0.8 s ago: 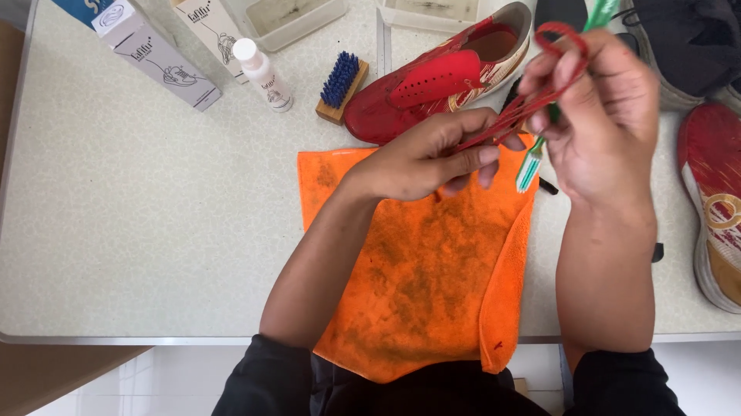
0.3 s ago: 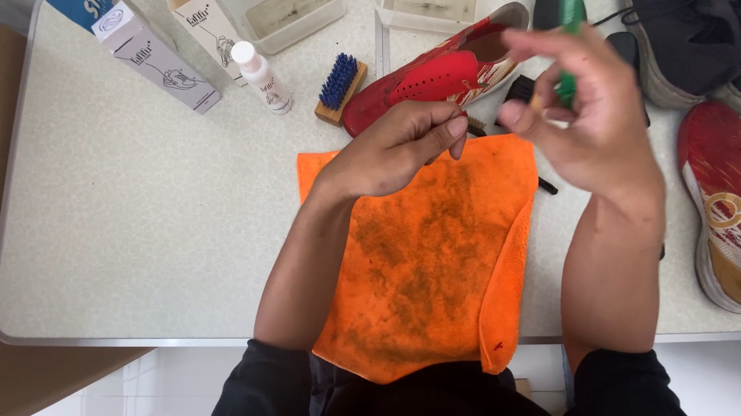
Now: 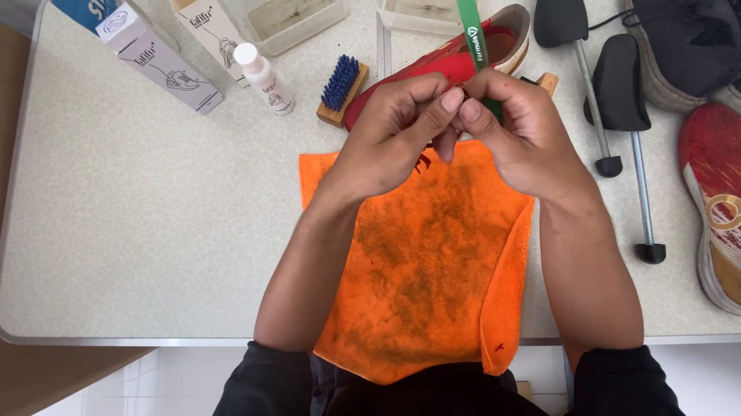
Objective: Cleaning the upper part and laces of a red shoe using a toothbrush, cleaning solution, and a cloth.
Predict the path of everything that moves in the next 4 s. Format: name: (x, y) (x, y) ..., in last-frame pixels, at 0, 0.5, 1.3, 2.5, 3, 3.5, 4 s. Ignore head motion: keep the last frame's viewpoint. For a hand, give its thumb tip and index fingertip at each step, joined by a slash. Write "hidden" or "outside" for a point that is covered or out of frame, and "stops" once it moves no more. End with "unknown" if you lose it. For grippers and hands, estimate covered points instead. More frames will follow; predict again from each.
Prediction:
red shoelace: (424, 159) (416, 123) (441, 166) (424, 176) (424, 175) (411, 201) (392, 205)
green toothbrush: (482, 64) (483, 61) (567, 73) (499, 77) (505, 77) (456, 98) (472, 83)
left hand: (459, 97)/(461, 130) (393, 59)/(438, 65) (465, 188)/(469, 153) (450, 195)/(459, 134) (450, 194)/(458, 130) (450, 195)/(458, 148) (405, 136)/(424, 149)
right hand: (462, 107)/(455, 122) (467, 97)/(472, 126) (545, 54)/(549, 49) (465, 78)/(476, 82) (473, 76)/(487, 81) (428, 111)/(440, 113) (447, 106)/(468, 67)

